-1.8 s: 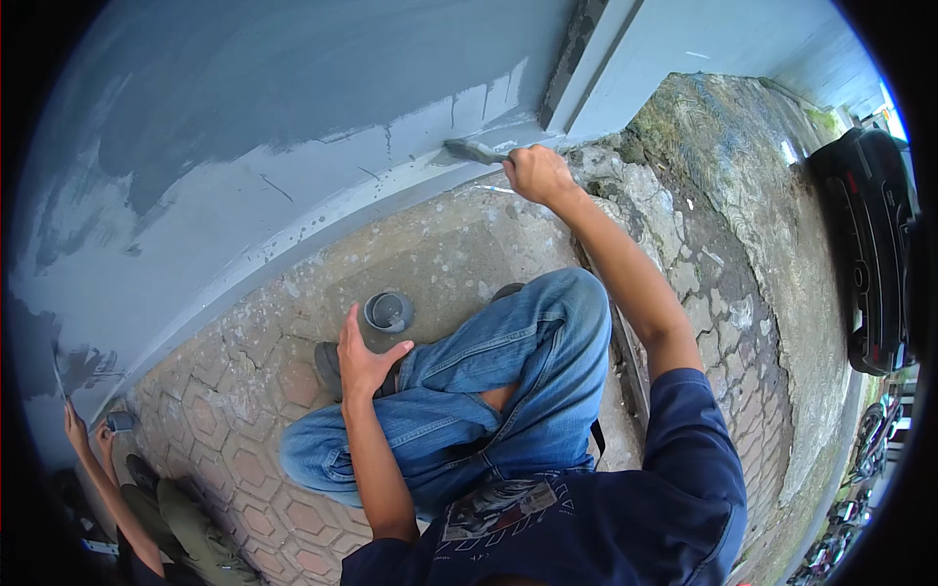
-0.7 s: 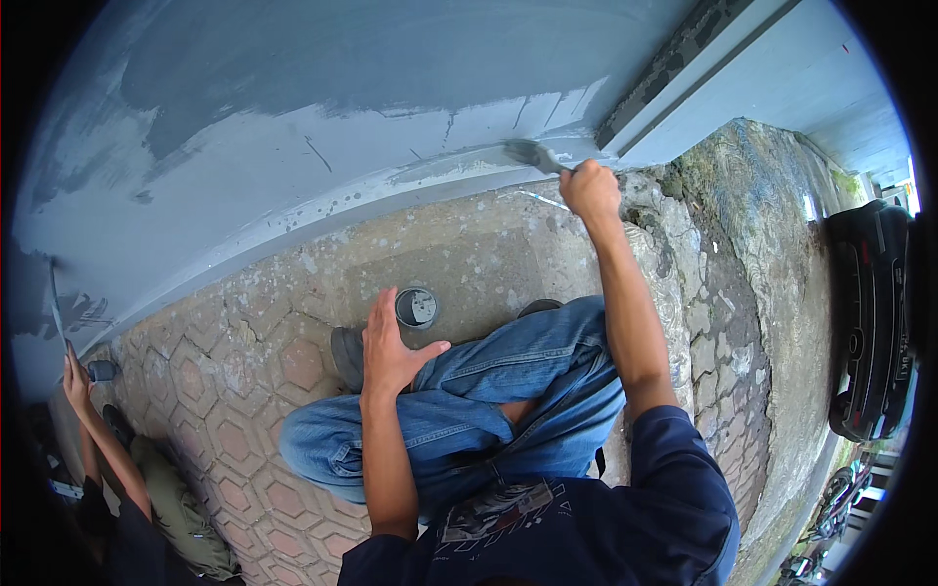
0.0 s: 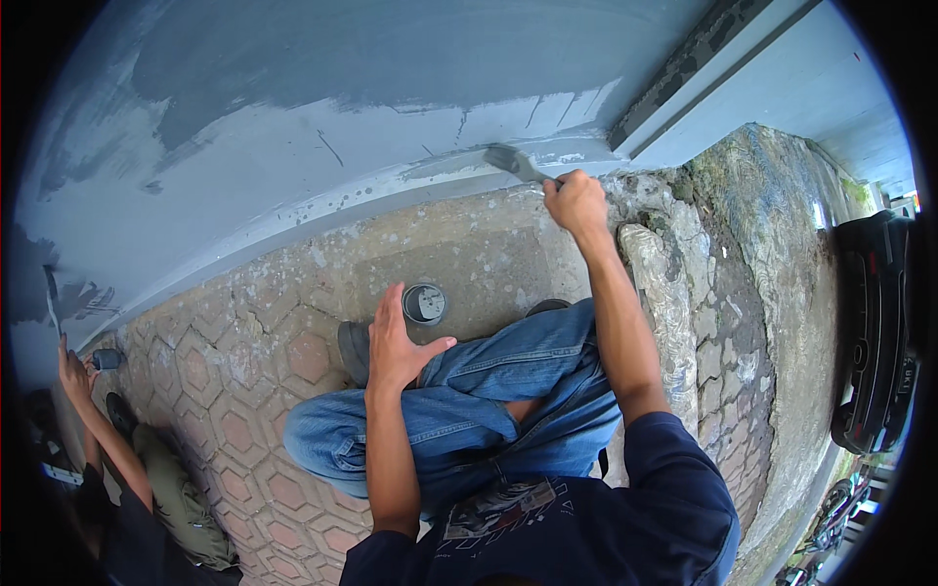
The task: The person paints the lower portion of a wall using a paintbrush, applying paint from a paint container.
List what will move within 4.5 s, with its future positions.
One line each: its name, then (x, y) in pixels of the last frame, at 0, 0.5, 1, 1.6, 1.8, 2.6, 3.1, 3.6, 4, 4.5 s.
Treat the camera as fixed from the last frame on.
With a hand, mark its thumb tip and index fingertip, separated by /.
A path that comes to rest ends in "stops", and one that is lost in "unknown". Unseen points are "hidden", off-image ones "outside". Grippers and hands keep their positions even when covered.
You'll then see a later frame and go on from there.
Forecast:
paintbrush: (525, 168) (504, 179) (607, 168) (595, 169) (584, 173) (570, 169) (518, 172) (523, 170) (593, 155) (451, 207)
left hand: (449, 342)/(397, 284) (449, 343)/(399, 284) (450, 341)/(399, 283) (451, 340)/(400, 282) (451, 341)/(398, 282) (440, 326)/(403, 286) (446, 319)/(410, 281) (444, 314)/(411, 282) (443, 302)/(412, 277) (451, 309)/(423, 278)
right hand: (548, 184)/(561, 191) (537, 193)/(548, 196) (621, 183)/(630, 189) (614, 183)/(626, 189) (596, 188)/(605, 192) (584, 190)/(594, 193) (539, 178)/(546, 173) (529, 161)/(528, 181) (592, 148)/(596, 162) (453, 210)/(459, 204)

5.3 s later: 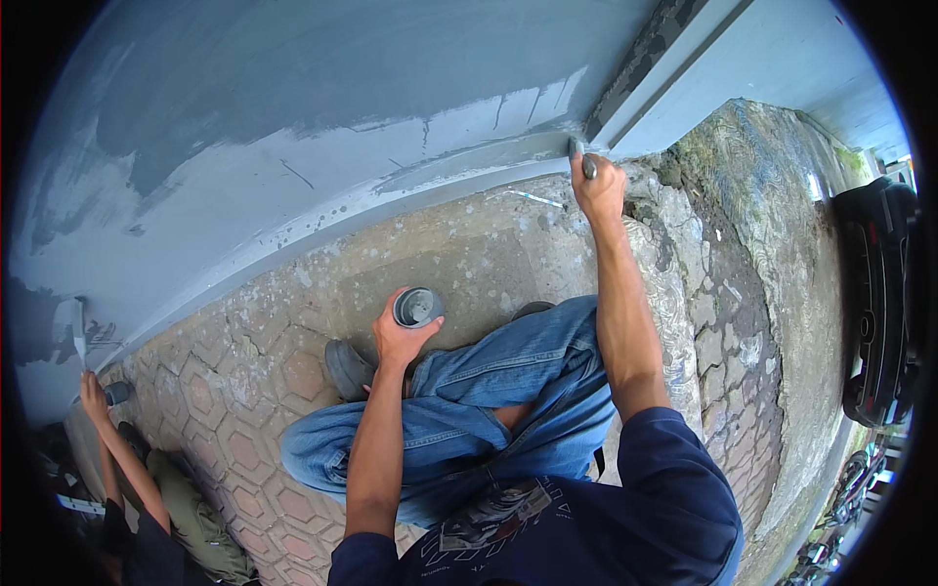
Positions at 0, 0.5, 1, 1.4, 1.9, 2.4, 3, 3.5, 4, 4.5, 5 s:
paintbrush: (580, 157) (636, 167) (609, 156) (634, 165) (479, 179) (593, 151) (425, 210) (562, 163) (415, 222) (541, 153) (422, 193)
right hand: (588, 152)/(595, 161) (642, 163)/(641, 173) (609, 154)/(604, 168) (647, 166)/(636, 185) (489, 171)/(487, 175) (586, 153)/(593, 155) (439, 214)/(439, 204) (554, 173)/(562, 172) (424, 227)/(424, 214) (534, 152)/(540, 158) (432, 194)/(437, 188)

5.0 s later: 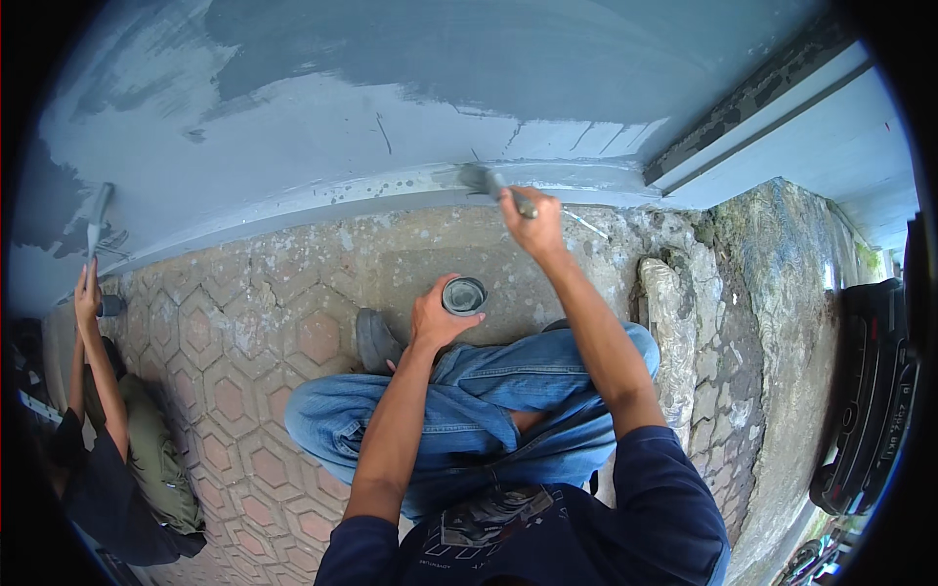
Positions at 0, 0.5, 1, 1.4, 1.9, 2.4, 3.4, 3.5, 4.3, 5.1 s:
paintbrush: (497, 189) (571, 191) (603, 194) (509, 209) (580, 203) (597, 206) (585, 205) (575, 206) (624, 209) (650, 190)
right hand: (508, 193)/(511, 189) (573, 193)/(575, 194) (605, 191)/(607, 202) (518, 215)/(520, 210) (582, 199)/(585, 205) (599, 202)/(600, 206) (601, 201)/(600, 205) (586, 203)/(585, 206) (631, 205)/(630, 216) (651, 188)/(655, 192)

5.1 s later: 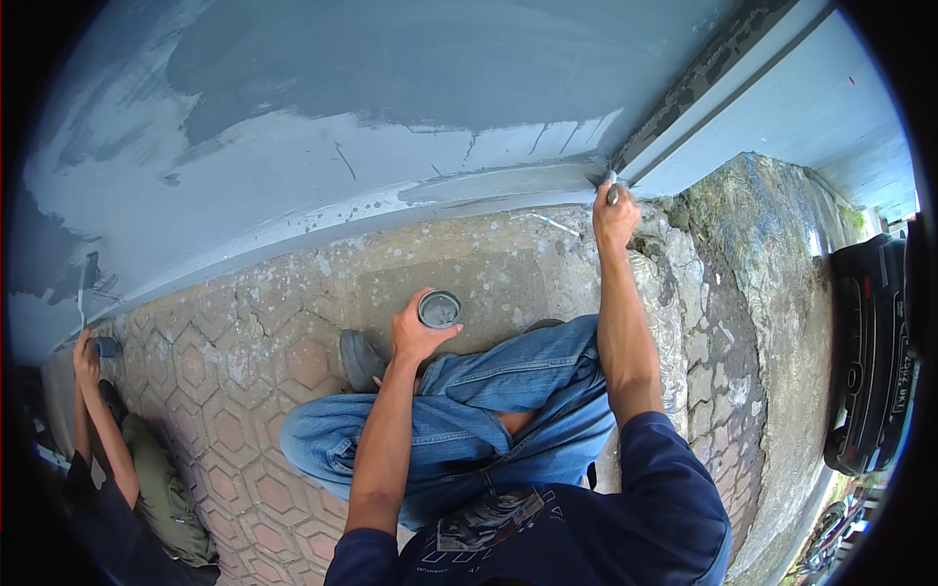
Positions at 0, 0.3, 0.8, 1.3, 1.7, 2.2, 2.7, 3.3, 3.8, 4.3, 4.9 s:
paintbrush: (608, 182) (479, 199) (505, 186) (477, 198) (371, 215) (525, 187) (342, 227) (509, 196) (402, 216) (450, 213) (517, 208)
small cup of gray paint: (438, 311) (445, 307) (443, 309) (446, 305) (452, 305) (454, 302) (454, 309) (454, 301) stops
right hand: (609, 179)/(614, 182) (476, 203)/(480, 197) (515, 183)/(518, 182) (472, 201)/(480, 195) (374, 218)/(378, 211) (516, 190)/(525, 189) (339, 233)/(345, 223) (506, 198)/(514, 193) (409, 216)/(412, 215) (449, 216)/(456, 209) (519, 203)/(521, 207)

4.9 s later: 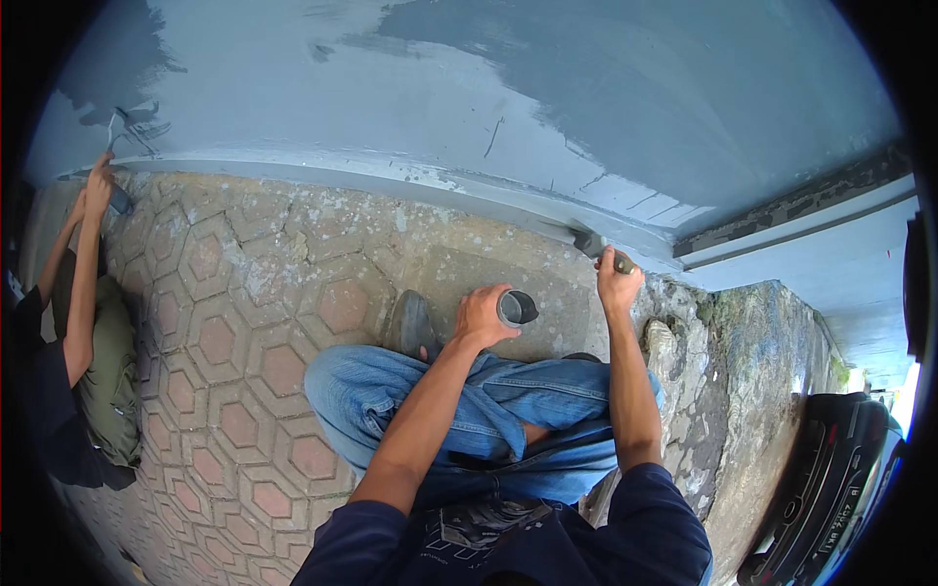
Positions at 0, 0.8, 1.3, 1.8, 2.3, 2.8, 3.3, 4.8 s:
paintbrush: (602, 251) (459, 191) (636, 245) (429, 195) (612, 234) (429, 191) (544, 220) (642, 269)
right hand: (608, 247)/(605, 251) (460, 194)/(465, 190) (637, 238)/(639, 243) (417, 205)/(425, 201) (613, 232)/(618, 245) (422, 194)/(435, 204) (551, 215)/(553, 226) (664, 270)/(654, 275)

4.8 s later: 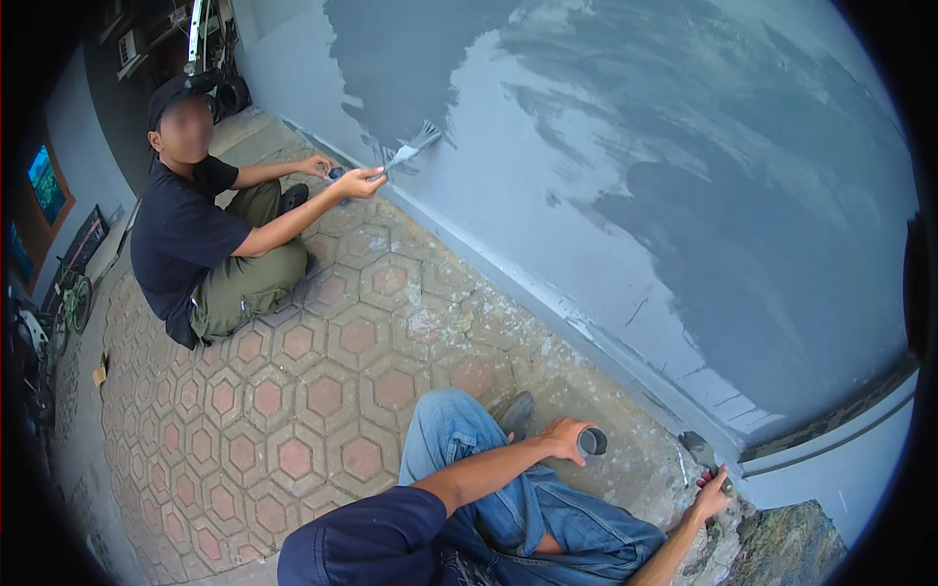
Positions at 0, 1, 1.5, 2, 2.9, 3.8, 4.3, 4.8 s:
paintbrush: (708, 461) (709, 464) (708, 466) (708, 463) (715, 404) (723, 413) (742, 429) (728, 447)
right hand: (726, 467)/(716, 470) (723, 465)/(712, 470) (721, 466)/(708, 471) (719, 463)/(706, 471) (706, 413)/(717, 409) (716, 420)/(725, 415) (746, 434)/(747, 436) (741, 440)/(734, 446)

